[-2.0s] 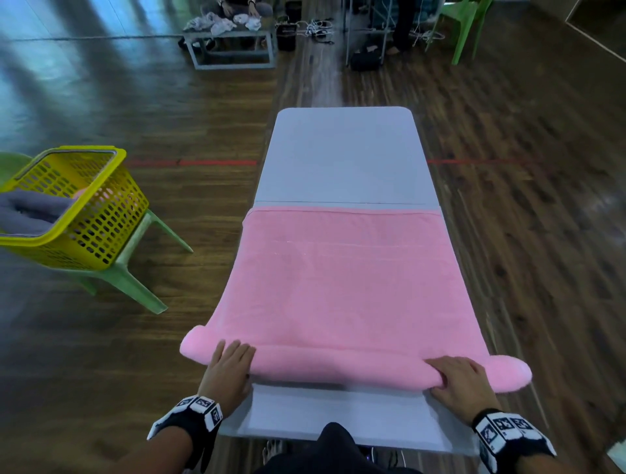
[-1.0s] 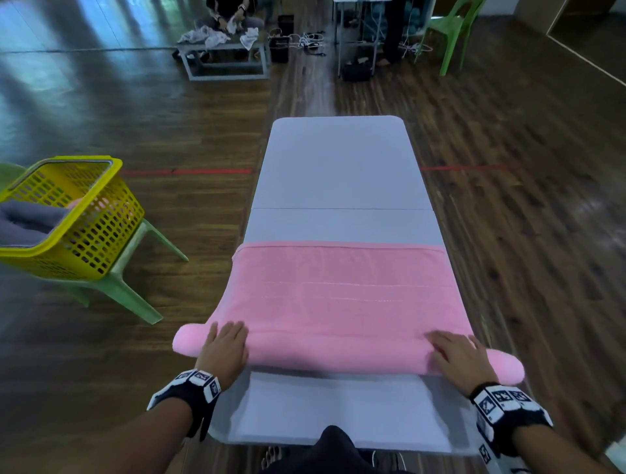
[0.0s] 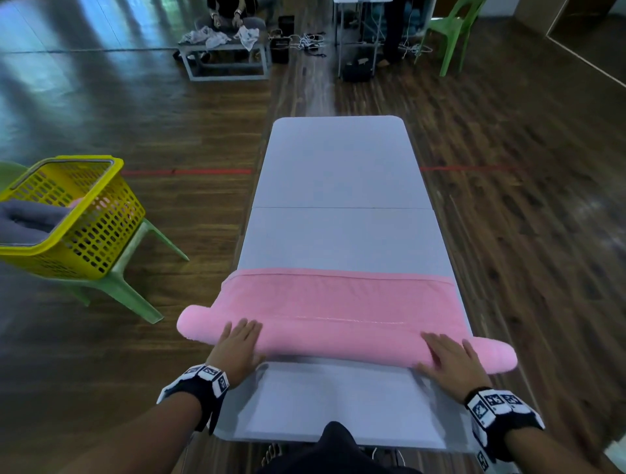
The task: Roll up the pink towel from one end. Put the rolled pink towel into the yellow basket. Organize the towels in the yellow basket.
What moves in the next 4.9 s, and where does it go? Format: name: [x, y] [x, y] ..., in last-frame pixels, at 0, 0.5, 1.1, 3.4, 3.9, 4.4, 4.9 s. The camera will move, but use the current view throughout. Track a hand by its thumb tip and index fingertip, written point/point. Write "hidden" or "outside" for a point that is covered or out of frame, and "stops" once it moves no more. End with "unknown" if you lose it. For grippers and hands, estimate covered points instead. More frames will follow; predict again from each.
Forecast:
large pink towel: [347, 327] [346, 339] [345, 337] hidden hidden hidden outside
salmon pink rolled towel: [78, 204] [78, 204] [78, 204] [78, 204] [78, 204] [78, 204] [97, 211]
gray rolled towel: [27, 221] [27, 221] [27, 221] [27, 221] [27, 221] [27, 221] [52, 246]
left hand: [261, 357]/[257, 324] [248, 398]/[249, 360] [255, 334]/[253, 312] unknown
right hand: [417, 361]/[421, 336] [427, 378]/[424, 348] [417, 349]/[418, 323] unknown

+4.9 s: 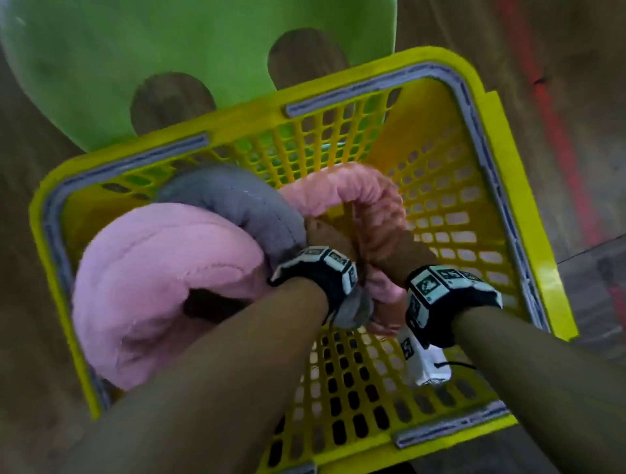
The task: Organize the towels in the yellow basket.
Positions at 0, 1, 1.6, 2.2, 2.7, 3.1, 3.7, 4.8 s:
salmon pink rolled towel: [367, 215] [343, 215] [351, 209] [357, 212] [374, 229] hidden hidden [350, 242]
gray rolled towel: [249, 215] [221, 228] [223, 228] [230, 230] stops
left hand: [359, 252]/[347, 236] [311, 277]/[314, 252] [301, 287]/[299, 266] [342, 228]/[308, 201] [348, 243]/[315, 229] unknown
right hand: [364, 244]/[385, 241] [295, 205]/[307, 205] [349, 173]/[359, 174] [363, 232]/[383, 231] [393, 240]/[429, 236] outside unknown

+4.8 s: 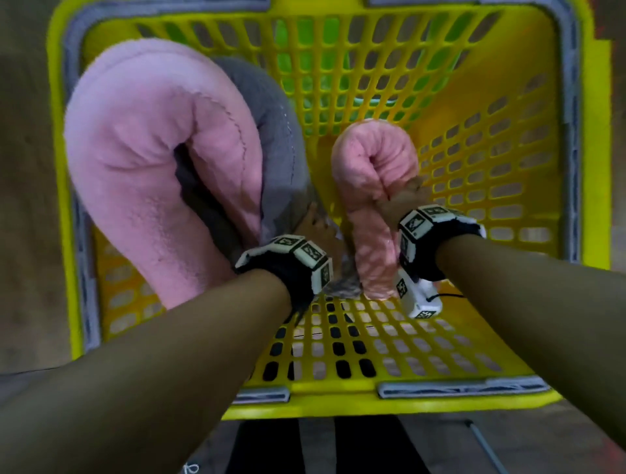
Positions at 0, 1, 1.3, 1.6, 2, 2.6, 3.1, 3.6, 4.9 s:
large pink towel: [161, 166] [177, 170] [337, 179] [397, 180] [386, 199] [336, 159] stops
salmon pink rolled towel: [375, 200] [361, 195] hidden hidden hidden hidden hidden hidden hidden
gray rolled towel: [276, 161] [276, 161] [276, 161] [276, 161] [276, 161] [232, 172] [431, 183] [426, 178] [426, 178]
gray rolled towel: hidden hidden hidden hidden hidden hidden [242, 208] [250, 199] [262, 187]
left hand: [341, 257]/[336, 242] [191, 221]/[134, 205] [304, 193]/[245, 159] [378, 185]/[331, 171] [355, 219]/[355, 225] [205, 186]/[162, 170] [401, 208]/[334, 168] [226, 210]/[194, 199] [244, 209]/[197, 185]
right hand: [374, 196]/[425, 176] [184, 202]/[213, 177] [387, 154]/[419, 148] [415, 165]/[457, 151] [411, 191]/[437, 171] [265, 192]/[299, 167] [450, 203]/[493, 173] [287, 178]/[305, 155] [297, 202]/[329, 180]

